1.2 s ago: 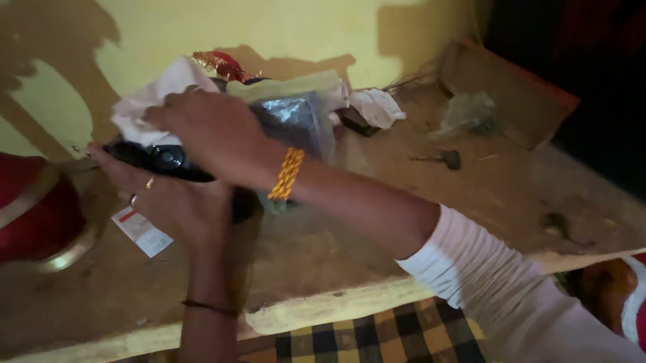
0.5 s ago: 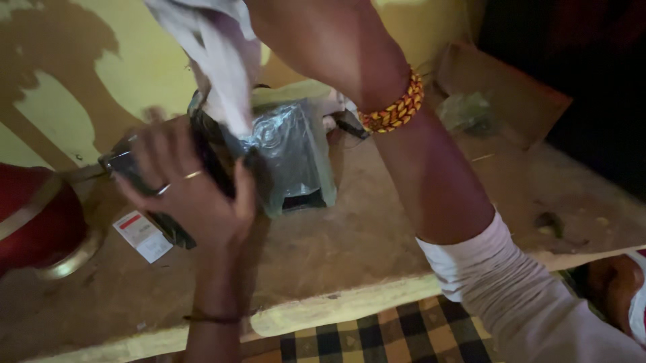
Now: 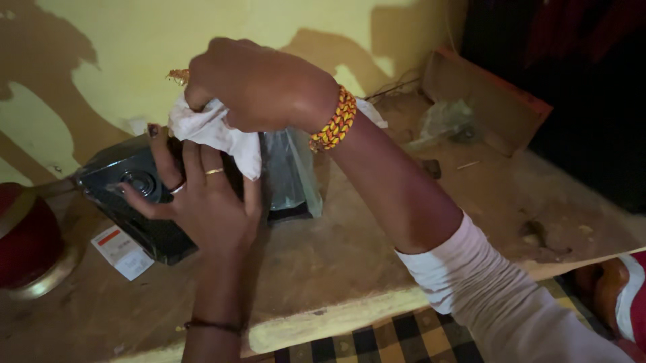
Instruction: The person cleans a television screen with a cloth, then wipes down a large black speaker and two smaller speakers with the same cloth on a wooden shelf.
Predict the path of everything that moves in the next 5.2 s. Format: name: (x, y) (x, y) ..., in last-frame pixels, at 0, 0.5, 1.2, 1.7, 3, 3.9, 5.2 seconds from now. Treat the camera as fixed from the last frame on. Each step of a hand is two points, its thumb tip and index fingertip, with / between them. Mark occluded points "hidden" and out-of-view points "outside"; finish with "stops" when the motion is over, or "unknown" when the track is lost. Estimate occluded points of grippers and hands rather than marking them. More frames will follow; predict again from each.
white cloth: (217, 129) (227, 115) (240, 97) (225, 99) (294, 87) (236, 103) (304, 90)
left hand: (248, 162)/(209, 137) (269, 170)/(213, 134) (260, 162)/(209, 133) (259, 166)/(209, 133) (260, 164)/(212, 127) (256, 162)/(209, 125) (255, 161)/(211, 128)
right hand: (227, 121)/(198, 103) (237, 97)/(207, 91) (264, 103)/(249, 75) (249, 104)/(239, 80) (283, 70)/(280, 43) (248, 100)/(245, 59) (288, 76)/(289, 47)

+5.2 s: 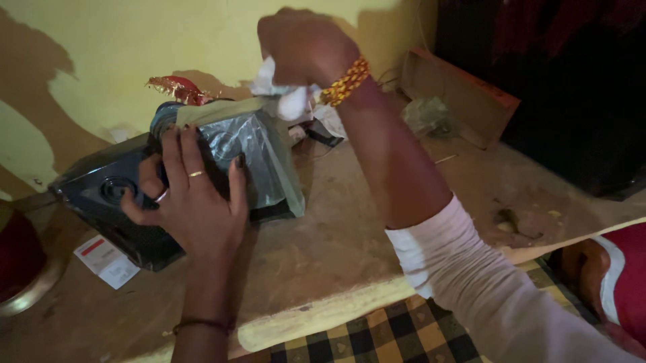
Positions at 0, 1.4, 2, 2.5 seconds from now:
white cloth: (283, 93) (213, 116) (213, 107) (188, 125)
right hand: (266, 79)/(265, 51) (221, 106)/(209, 79) (232, 104)/(223, 72) (192, 119)/(177, 95)

